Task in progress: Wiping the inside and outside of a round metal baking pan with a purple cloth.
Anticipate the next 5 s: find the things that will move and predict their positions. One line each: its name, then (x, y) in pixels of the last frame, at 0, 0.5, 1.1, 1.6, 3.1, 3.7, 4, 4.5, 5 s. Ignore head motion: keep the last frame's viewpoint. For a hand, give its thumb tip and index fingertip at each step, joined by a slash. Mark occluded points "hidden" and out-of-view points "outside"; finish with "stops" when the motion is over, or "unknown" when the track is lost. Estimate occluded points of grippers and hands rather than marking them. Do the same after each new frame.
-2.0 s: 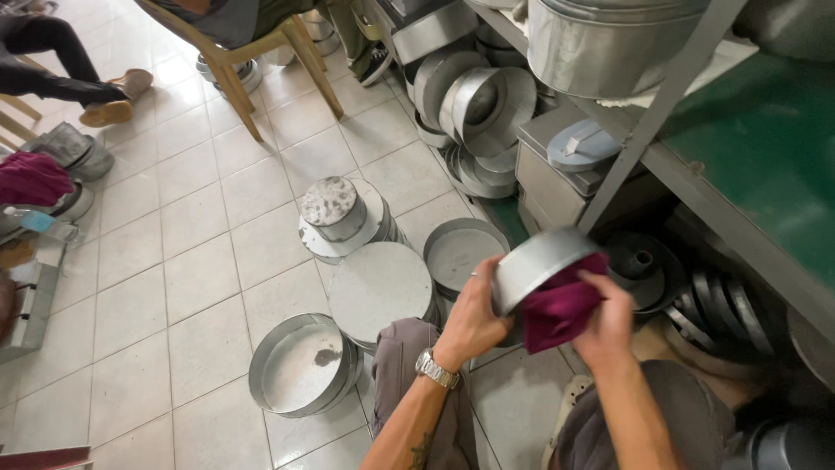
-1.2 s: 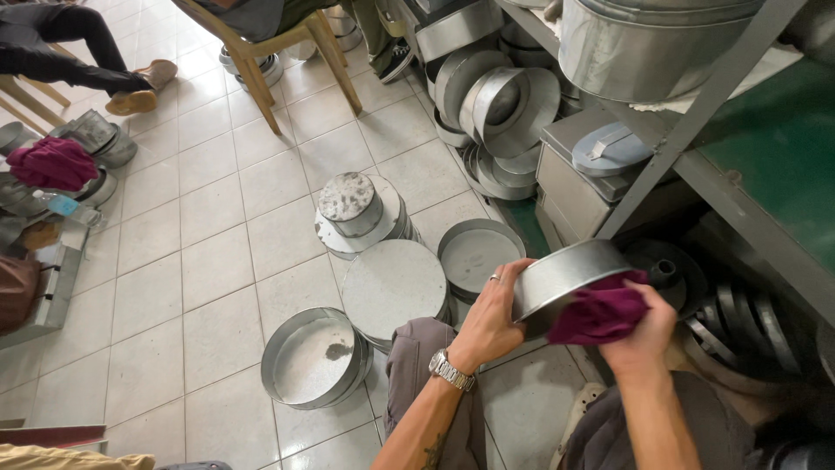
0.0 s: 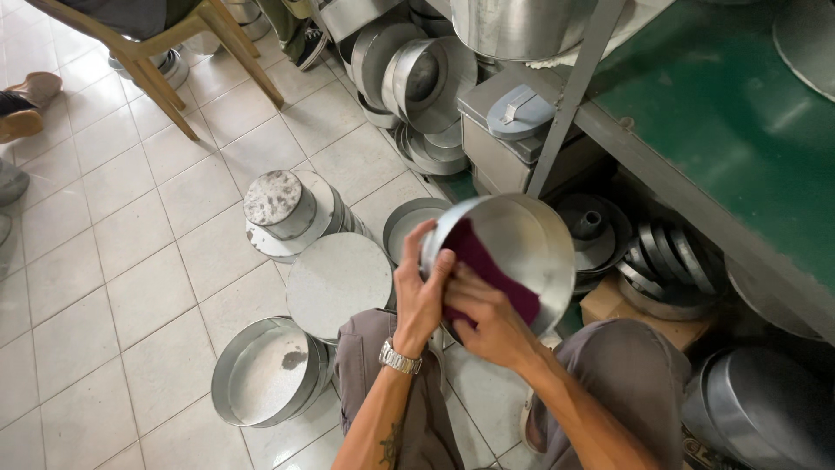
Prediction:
round metal baking pan: (504, 264) (464, 271) (481, 266) (481, 265) (475, 310) (471, 299) (465, 288) (465, 278) (441, 261)
purple cloth: (488, 274) (499, 259) (480, 294) (463, 281) (506, 322) (559, 252) (555, 248) (545, 255) (494, 283)
left hand: (452, 248)/(435, 219) (447, 264)/(424, 219) (451, 250)/(433, 218) (433, 243)/(420, 217) (476, 288)/(459, 297) (474, 290)/(443, 300) (461, 285)/(453, 285) (458, 271)/(451, 280) (462, 257)/(455, 268)
right hand: (451, 314)/(424, 295) (506, 298)/(487, 265) (482, 272)/(484, 261) (449, 318)/(432, 303) (497, 308)/(485, 301) (594, 226)/(578, 213) (597, 254)/(589, 222) (588, 246)/(570, 225) (511, 296)/(491, 264)

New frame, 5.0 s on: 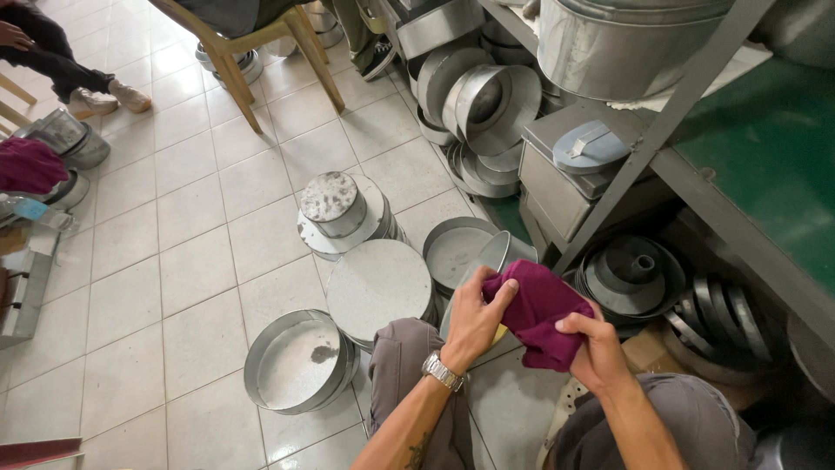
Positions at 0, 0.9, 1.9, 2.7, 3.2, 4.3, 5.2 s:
round metal baking pan: (491, 281) (500, 328) (512, 307) (499, 328) (525, 301) (499, 326) (526, 307)
purple cloth: (540, 311) (529, 294) (557, 291) (534, 293) (554, 329) (534, 291) (566, 289)
left hand: (514, 280)/(503, 290) (501, 293)/(507, 295) (498, 284)/(496, 309) (492, 290)/(500, 309) (478, 301)/(497, 303) (495, 284)/(493, 311) (512, 289)/(500, 315)
right hand: (556, 326)/(538, 291) (541, 312)/(516, 289) (553, 309)/(556, 264) (514, 328)/(491, 309) (559, 309)/(566, 281) (517, 327)/(494, 309) (568, 308)/(566, 265)

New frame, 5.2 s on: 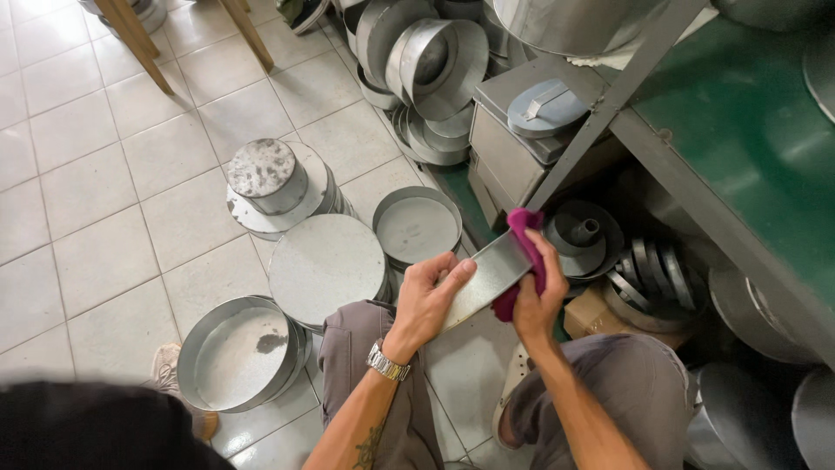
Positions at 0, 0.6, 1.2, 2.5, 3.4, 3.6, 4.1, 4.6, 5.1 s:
round metal baking pan: (485, 279) (476, 288) (459, 296) (465, 300) (494, 271) (474, 285) (494, 268) (460, 304) (487, 281)
purple cloth: (524, 258) (525, 279) (497, 254) (497, 262) (524, 296) (521, 252) (509, 300) (494, 259) (525, 285)
left hand: (472, 262)/(459, 289) (442, 279)/(459, 275) (453, 251)/(462, 276) (467, 255)/(456, 283) (455, 265)/(461, 272) (446, 269)/(460, 274) (454, 267)/(455, 280) (450, 254)/(454, 284) (447, 272)/(466, 272)
right hand: (527, 278)/(524, 233) (531, 275)/(528, 242) (487, 294)/(458, 273) (504, 298)/(478, 274) (540, 263)/(540, 247) (521, 288)/(509, 247) (526, 276)/(520, 269) (480, 304)/(455, 284) (535, 272)/(535, 239)

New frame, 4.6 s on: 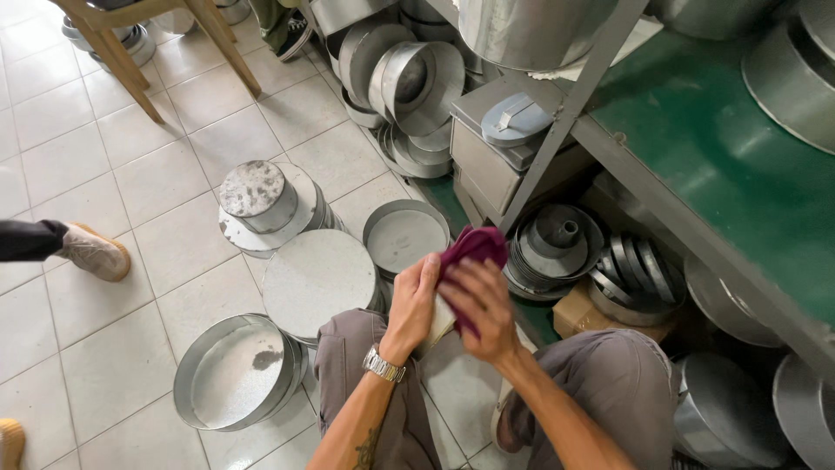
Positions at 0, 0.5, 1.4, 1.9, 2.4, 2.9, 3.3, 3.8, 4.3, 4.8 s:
round metal baking pan: (445, 307) (470, 284) (449, 307) (463, 297) (477, 279) (460, 293) (459, 297) (470, 292) (431, 260) (462, 324)
purple cloth: (474, 261) (509, 287) (476, 267) (504, 273) (501, 307) (491, 252) (487, 260) (505, 265) (474, 250) (527, 321)
left hand: (433, 260)/(439, 288) (432, 277)/(450, 276) (447, 267)/(448, 285) (439, 286)/(455, 284) (447, 270)/(443, 292) (446, 262)/(443, 292) (451, 264)/(453, 282) (459, 284)/(455, 289) (373, 247)/(382, 255) (458, 290)/(443, 306)
right hand: (462, 304)/(438, 287) (517, 274)/(515, 242) (470, 307)/(446, 279) (511, 280)/(501, 249) (516, 272)/(509, 271) (496, 287)/(477, 255) (489, 303)/(464, 264) (508, 289)/(503, 244) (468, 297)/(462, 258) (503, 287)/(491, 293)

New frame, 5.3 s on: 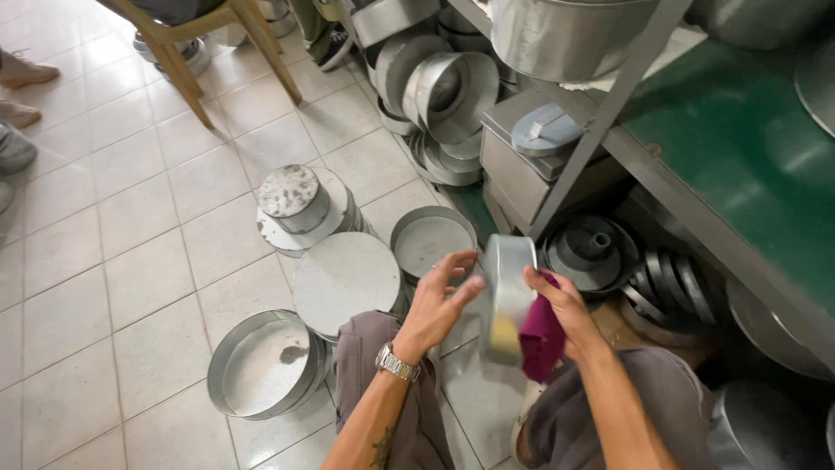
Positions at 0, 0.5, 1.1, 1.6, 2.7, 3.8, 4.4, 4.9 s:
round metal baking pan: (508, 298) (511, 273) (508, 281) (515, 274) (511, 271) (523, 262) stops
purple cloth: (541, 332) (521, 300) (528, 303) (533, 304) (516, 301) (506, 302) (523, 301) (521, 303)
left hand: (486, 279)/(478, 253) (501, 298)/(471, 232) (487, 314)/(481, 256) (488, 319)/(482, 260) (470, 308)/(479, 238) (472, 305)/(479, 235) (477, 308)/(480, 246) (486, 316)/(483, 250)
right hand: (524, 269)/(530, 284) (524, 284)/(525, 269) (533, 272)/(536, 271) (541, 267)/(546, 266) (521, 272)/(527, 263) (500, 279)/(504, 269) (538, 255)/(541, 253) (518, 272)/(523, 264)

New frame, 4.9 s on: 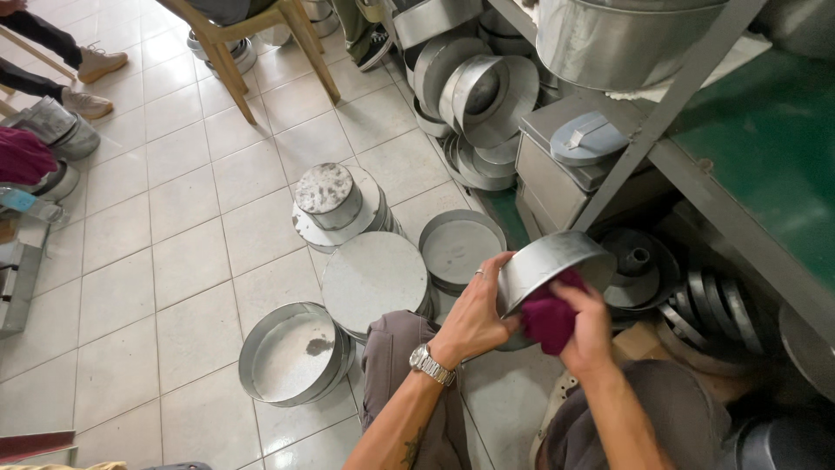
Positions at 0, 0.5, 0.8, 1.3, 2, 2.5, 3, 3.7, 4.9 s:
round metal baking pan: (553, 277) (549, 280) (545, 292) (549, 280) (556, 280) (568, 277) (557, 272) (552, 265) (561, 263)
purple cloth: (551, 313) (537, 321) (558, 315) (535, 319) (576, 298) (567, 296) (582, 282) (562, 294) (562, 297)
left hand: (514, 324)/(515, 258) (511, 323)/(514, 253) (505, 328)/(505, 266) (510, 322)/(516, 252) (516, 324)/(517, 259) (524, 326)/(517, 262) (527, 313)/(512, 264) (527, 313)/(507, 264) (541, 313)/(521, 252)
right hand: (549, 282)/(555, 274) (529, 297)/(532, 284) (563, 283)/(566, 282) (528, 293)/(533, 281) (602, 261)/(594, 258) (577, 287)/(579, 268) (618, 265)/(609, 254) (553, 285)/(566, 271) (609, 232)/(584, 242)

